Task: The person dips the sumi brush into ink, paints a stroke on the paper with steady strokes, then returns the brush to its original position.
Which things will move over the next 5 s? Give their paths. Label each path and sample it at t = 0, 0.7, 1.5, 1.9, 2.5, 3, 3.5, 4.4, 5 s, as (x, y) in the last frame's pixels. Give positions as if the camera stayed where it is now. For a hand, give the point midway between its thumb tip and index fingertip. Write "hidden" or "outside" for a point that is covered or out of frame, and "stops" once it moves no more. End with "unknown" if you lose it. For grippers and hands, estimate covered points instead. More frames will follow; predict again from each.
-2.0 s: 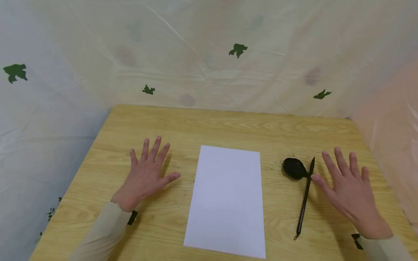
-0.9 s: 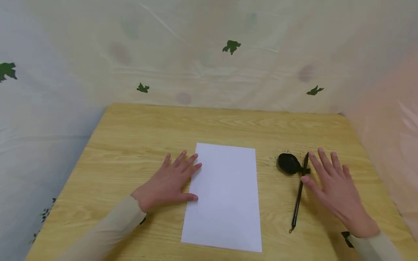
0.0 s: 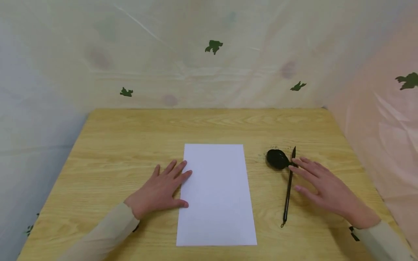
black sumi brush: (289, 186) (289, 186) (288, 185) (290, 180) (300, 165) (317, 155) (322, 145) (311, 135) (308, 135)
right hand: (291, 178) (291, 188) (289, 187) (292, 181) (302, 164) (311, 153) (316, 144) (307, 136) (304, 135)

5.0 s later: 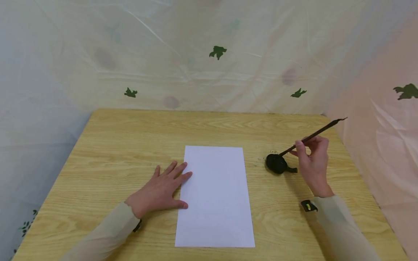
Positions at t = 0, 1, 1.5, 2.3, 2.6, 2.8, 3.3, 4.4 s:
black sumi brush: (306, 140) (314, 145) (318, 145) (320, 147) (328, 146) (324, 148) (320, 147) (329, 146)
right hand: (303, 139) (312, 143) (318, 143) (318, 144) (325, 144) (322, 146) (318, 144) (326, 144)

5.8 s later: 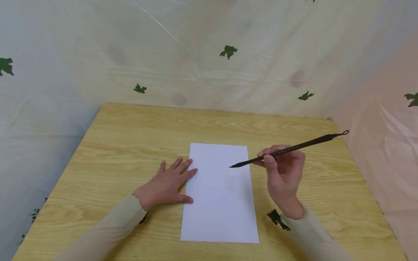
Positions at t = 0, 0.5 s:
black sumi brush: (277, 153) (260, 156)
right hand: (273, 153) (255, 156)

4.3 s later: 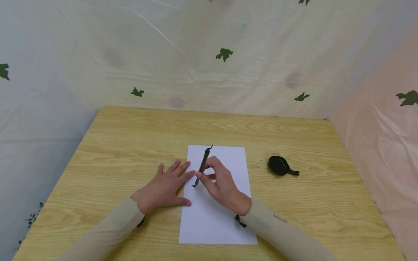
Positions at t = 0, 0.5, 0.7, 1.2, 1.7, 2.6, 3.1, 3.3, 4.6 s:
black sumi brush: (201, 169) (203, 169) (203, 169) (205, 168) (206, 169) (211, 169) (213, 169) (214, 169) (218, 169)
right hand: (200, 171) (200, 171) (200, 171) (202, 170) (204, 171) (208, 172) (210, 171) (210, 171) (214, 170)

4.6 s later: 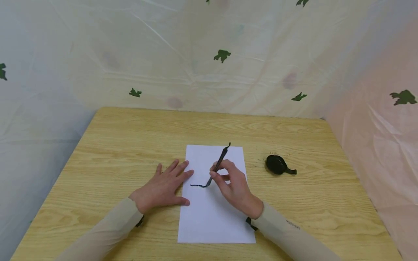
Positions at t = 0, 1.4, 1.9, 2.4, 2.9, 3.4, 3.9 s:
black sumi brush: (216, 168) (218, 169) (219, 168) (222, 168) (224, 168) (226, 168) (228, 168)
right hand: (212, 169) (213, 170) (216, 170) (219, 170) (221, 171) (222, 171) (224, 171)

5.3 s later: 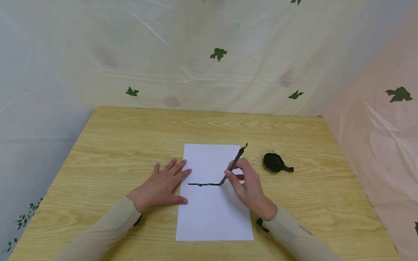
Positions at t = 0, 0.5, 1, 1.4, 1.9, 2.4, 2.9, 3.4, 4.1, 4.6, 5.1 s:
black sumi brush: (232, 167) (234, 167) (236, 167) (239, 167) (242, 167) (245, 168) (248, 167) (250, 167) (250, 167) (254, 166) (259, 164)
right hand: (228, 170) (230, 170) (232, 170) (234, 171) (236, 170) (240, 171) (243, 170) (246, 170) (246, 170) (249, 167) (255, 164)

